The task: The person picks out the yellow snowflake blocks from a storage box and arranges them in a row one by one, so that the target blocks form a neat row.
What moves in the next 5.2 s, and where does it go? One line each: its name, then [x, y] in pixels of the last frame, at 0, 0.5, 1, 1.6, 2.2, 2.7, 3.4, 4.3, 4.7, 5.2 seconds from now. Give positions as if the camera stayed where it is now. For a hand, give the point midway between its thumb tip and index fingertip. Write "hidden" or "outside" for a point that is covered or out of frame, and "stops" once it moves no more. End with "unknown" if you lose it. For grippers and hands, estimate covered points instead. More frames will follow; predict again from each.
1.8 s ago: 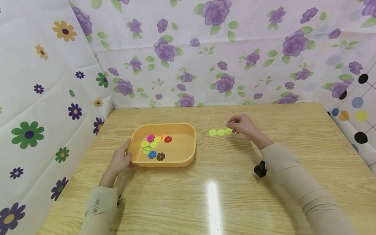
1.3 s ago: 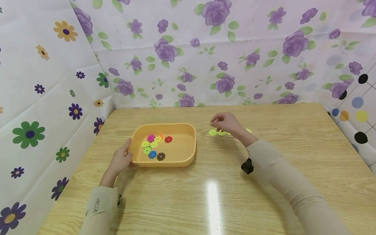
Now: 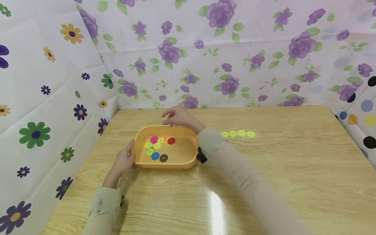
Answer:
yellow snowflake block: [161, 140] [161, 140] [161, 140] hidden hidden [157, 144] [157, 133] [173, 130] [185, 127] [198, 124]
right hand: [161, 120] [150, 121] [149, 128] [157, 142] [161, 144] [156, 145] [155, 135] [172, 131] [182, 125] [195, 123]

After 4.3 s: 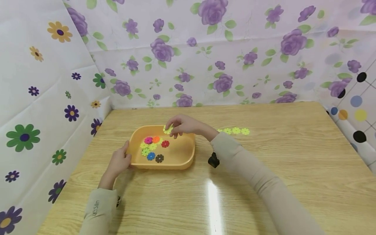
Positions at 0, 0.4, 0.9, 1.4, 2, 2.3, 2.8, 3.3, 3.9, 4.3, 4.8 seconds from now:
yellow snowflake block: [167, 129] [179, 126] [193, 123] [208, 121] [227, 120] [237, 121] [250, 126] [255, 131] stops
right hand: [167, 130] [177, 124] [190, 122] [204, 120] [223, 119] [234, 120] [247, 125] [252, 129] [230, 119] [204, 123] [178, 129]

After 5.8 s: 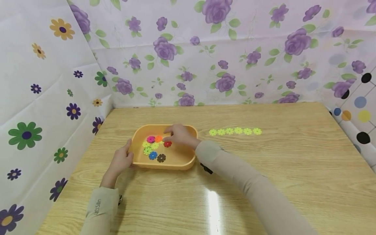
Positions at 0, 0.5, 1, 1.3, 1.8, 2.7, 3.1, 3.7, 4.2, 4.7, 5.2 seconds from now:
yellow snowflake block: [162, 140] [162, 140] [162, 140] [161, 143] [160, 146] [162, 149] [161, 149] [160, 152] [157, 143] [166, 139] [182, 135]
right hand: [162, 137] [160, 139] [162, 141] [163, 143] [162, 145] [161, 148] [161, 148] [161, 149] [159, 142] [167, 136] [182, 133]

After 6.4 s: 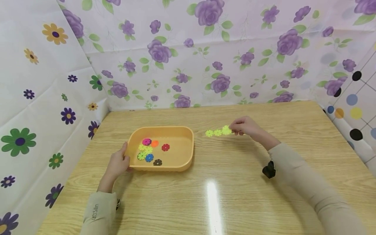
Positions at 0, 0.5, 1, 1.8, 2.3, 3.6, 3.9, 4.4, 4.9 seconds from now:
yellow snowflake block: [227, 130] [249, 128] [263, 130] stops
right hand: [226, 127] [248, 126] [261, 129] [248, 124] [212, 125] [154, 145] [151, 148] [154, 150] [154, 150]

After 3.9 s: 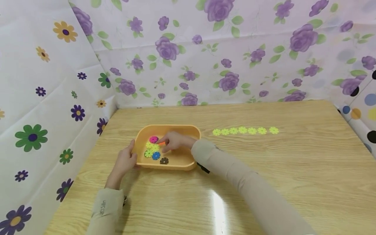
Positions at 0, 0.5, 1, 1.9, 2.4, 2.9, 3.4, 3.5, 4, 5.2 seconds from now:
yellow snowflake block: [155, 148] [155, 147] [161, 151] [162, 151] [161, 149] [164, 143] [179, 134] [183, 133] [199, 128] [251, 126]
right hand: [158, 147] [161, 148] [161, 148] [162, 151] [161, 147] [164, 141] [178, 132] [182, 131] [197, 125] [248, 123]

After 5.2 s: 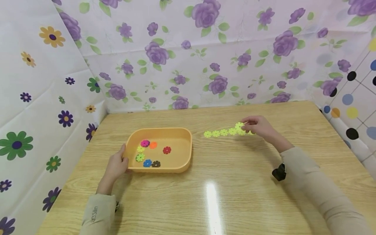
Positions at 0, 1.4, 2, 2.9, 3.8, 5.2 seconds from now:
yellow snowflake block: [240, 127] [271, 130] stops
yellow snowflake block: [140, 157] [140, 157] [140, 157] [140, 157] [140, 157] [149, 157]
right hand: [237, 124] [270, 128] [246, 122] [190, 126] [157, 136] [151, 156]

